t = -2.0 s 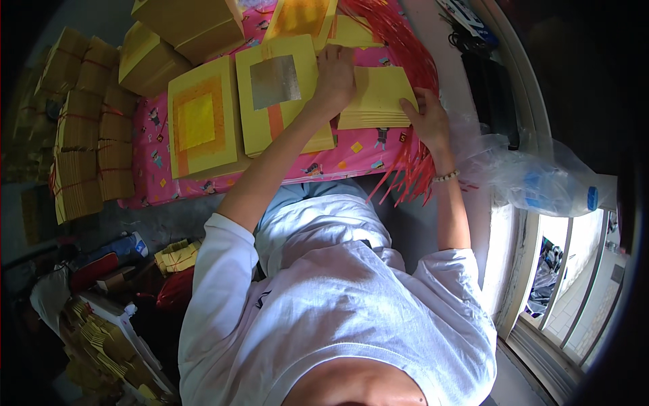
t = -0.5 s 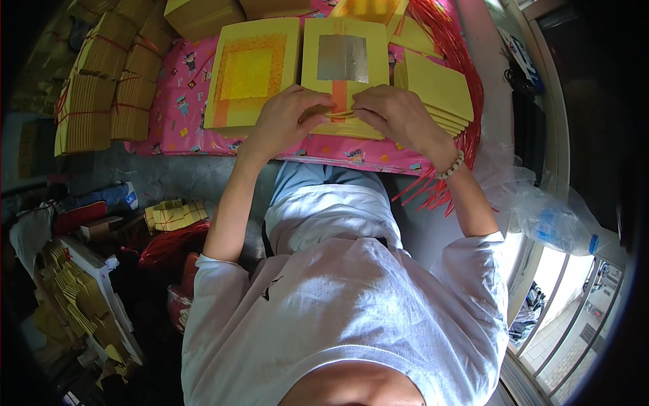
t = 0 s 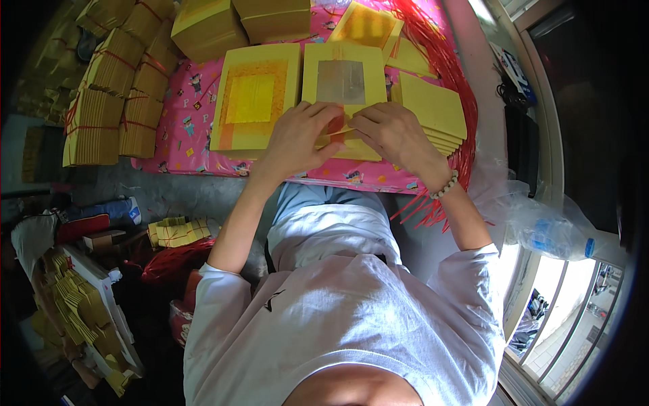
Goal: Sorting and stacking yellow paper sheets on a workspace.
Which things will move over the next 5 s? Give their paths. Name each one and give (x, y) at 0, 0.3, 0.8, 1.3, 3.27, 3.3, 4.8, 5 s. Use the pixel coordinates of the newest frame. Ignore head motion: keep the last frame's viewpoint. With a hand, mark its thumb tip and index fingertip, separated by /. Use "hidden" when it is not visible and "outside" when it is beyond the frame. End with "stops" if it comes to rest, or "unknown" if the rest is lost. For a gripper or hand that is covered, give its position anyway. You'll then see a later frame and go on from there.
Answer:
yellow paper sheets with silver foil square: (343, 86) (340, 77) (281, 82) (268, 84) (296, 89) (298, 90) (343, 97) (344, 99)
left hand: (334, 132)/(339, 114) (328, 112)/(336, 95) (238, 105)/(232, 96) (224, 106)/(216, 98) (281, 94)/(267, 73) (284, 92)/(271, 71) (324, 94)/(315, 78) (325, 94)/(318, 78)
right hand: (365, 136)/(361, 125) (357, 109)/(357, 85) (344, 46)/(338, 41) (329, 46)/(317, 44) (295, 101)/(295, 69) (298, 98)/(297, 68) (347, 104)/(344, 81) (349, 108)/(345, 86)

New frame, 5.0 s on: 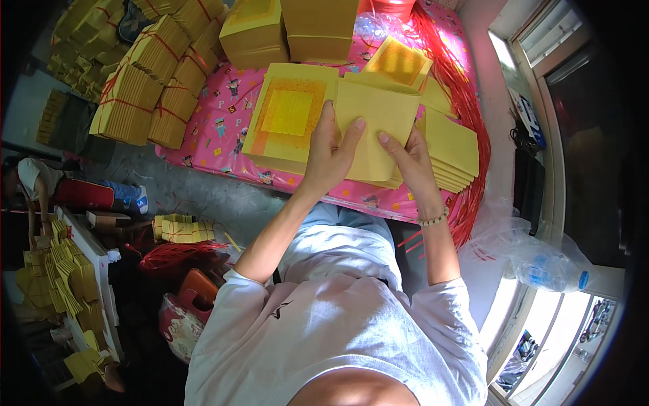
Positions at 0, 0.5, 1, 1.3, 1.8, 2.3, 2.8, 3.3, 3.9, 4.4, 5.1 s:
yellow paper sheets with silver foil square: (373, 128) (375, 134) (371, 131) (372, 135) (371, 142) (363, 149) (370, 159) (379, 160) (391, 167) (420, 171) (447, 145)
left hand: (361, 120)/(357, 105) (363, 122)/(359, 106) (363, 112)/(364, 102) (362, 118)/(361, 106) (362, 126)/(361, 112) (354, 132)/(354, 116) (361, 139)/(362, 128) (372, 142)/(371, 130) (384, 151)/(382, 135) (414, 163)/(412, 142) (431, 127)/(422, 108)
right hand: (380, 136)/(378, 116) (389, 124)/(380, 118) (386, 113)/(376, 111) (386, 121)/(375, 118) (388, 127)/(380, 121) (395, 120)/(389, 127) (386, 163)/(378, 165) (389, 179)/(383, 184) (406, 186)/(401, 183) (448, 178)/(445, 172) (466, 162)/(466, 163)

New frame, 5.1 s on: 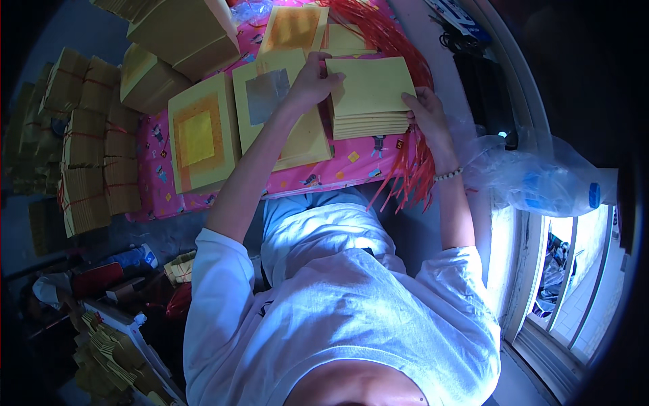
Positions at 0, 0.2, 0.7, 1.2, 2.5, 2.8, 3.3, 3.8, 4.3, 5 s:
left hand: (344, 76)/(330, 60) (343, 80)/(329, 62) (342, 91)/(331, 65) (343, 91)/(334, 68) (276, 165)/(279, 141) (274, 163)/(278, 142) (274, 159)/(274, 150) (271, 152)/(272, 147) (269, 147)/(272, 143) (276, 151)/(274, 138)
right hand: (403, 94)/(406, 94) (401, 99)/(404, 97) (398, 105)/(404, 101) (397, 107)/(408, 97) (308, 156)/(294, 135) (306, 154)/(289, 136) (302, 146)/(300, 136) (298, 141)/(301, 133) (297, 139)/(301, 133) (294, 138)/(300, 130)

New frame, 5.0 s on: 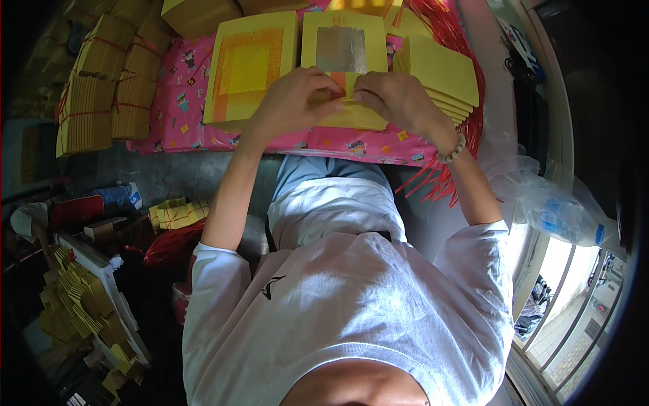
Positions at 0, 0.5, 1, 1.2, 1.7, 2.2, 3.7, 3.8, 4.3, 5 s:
yellow paper sheets with silver foil square: (343, 58) (346, 50) (349, 62) (347, 64) (327, 64) (264, 60) (312, 47) (319, 50) (336, 63) (335, 63)
left hand: (336, 106)/(335, 92) (340, 73)/(346, 59) (332, 73)/(339, 66) (327, 67)/(308, 47) (314, 63)/(300, 44) (253, 66)/(238, 53) (300, 37)/(297, 23) (309, 41)/(300, 21) (315, 54)/(303, 36) (314, 54)/(305, 36)
right hand: (360, 98)/(366, 93) (385, 61)/(396, 36) (342, 97)/(359, 43) (338, 100)/(342, 62) (324, 81)/(330, 45) (271, 75)/(277, 39) (311, 40)/(308, 30) (319, 45)/(318, 29) (332, 70)/(334, 44) (333, 66)/(332, 45)

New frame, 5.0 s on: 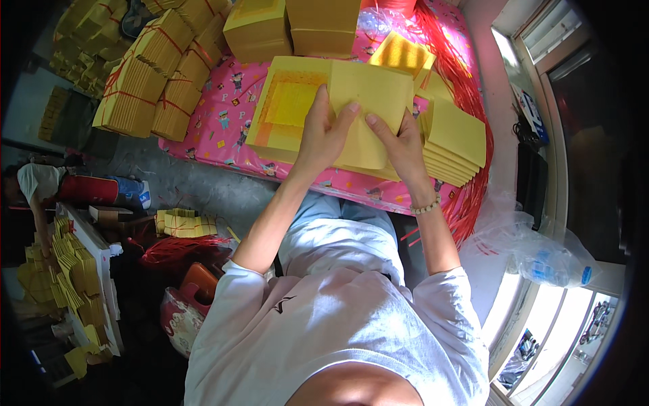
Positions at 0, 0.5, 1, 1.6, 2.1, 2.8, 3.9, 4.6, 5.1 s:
yellow paper sheets with silver foil square: (368, 114) (361, 110) (369, 129) (365, 140) (365, 143) (366, 142) (458, 120) (445, 138) (445, 141)
left hand: (357, 104)/(352, 87) (356, 93)/(355, 83) (363, 114)/(363, 96) (359, 123)/(361, 109) (360, 130)/(361, 114) (361, 127)/(359, 110) (447, 110)/(435, 82) (433, 130)/(423, 104) (428, 133)/(422, 105)
right hand: (369, 117)/(371, 99) (376, 98)/(369, 92) (398, 104)/(389, 100) (391, 131)/(384, 136) (383, 153)/(376, 153) (380, 174)/(376, 179) (478, 137)/(481, 135) (463, 152)/(467, 149) (464, 152)/(479, 143)

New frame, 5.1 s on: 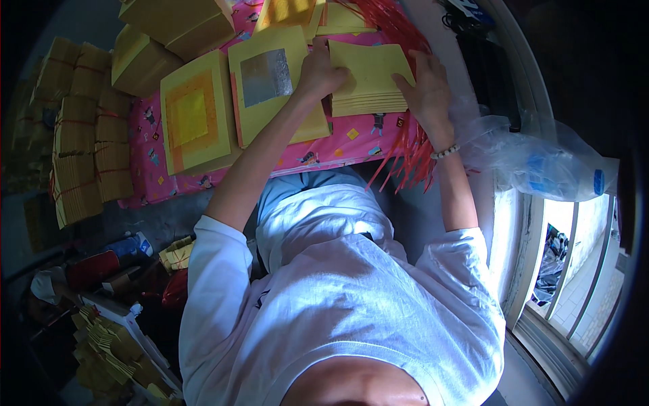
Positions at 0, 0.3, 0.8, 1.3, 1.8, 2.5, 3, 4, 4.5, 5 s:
left hand: (346, 70)/(329, 44) (348, 72)/(328, 43) (342, 79)/(352, 67) (341, 80)/(357, 75) (337, 81)/(357, 76) (342, 82)/(356, 75) (348, 80)/(357, 74) (345, 90)/(355, 64) (275, 126)/(274, 97) (201, 168)/(192, 145)
right hand: (397, 73)/(411, 55) (378, 82)/(384, 61) (379, 78)/(385, 60) (351, 137)/(350, 121) (349, 137)/(345, 117) (350, 137)/(348, 112) (355, 128)/(353, 103) (401, 67)/(402, 50) (331, 81)/(327, 73) (232, 155)/(226, 138)

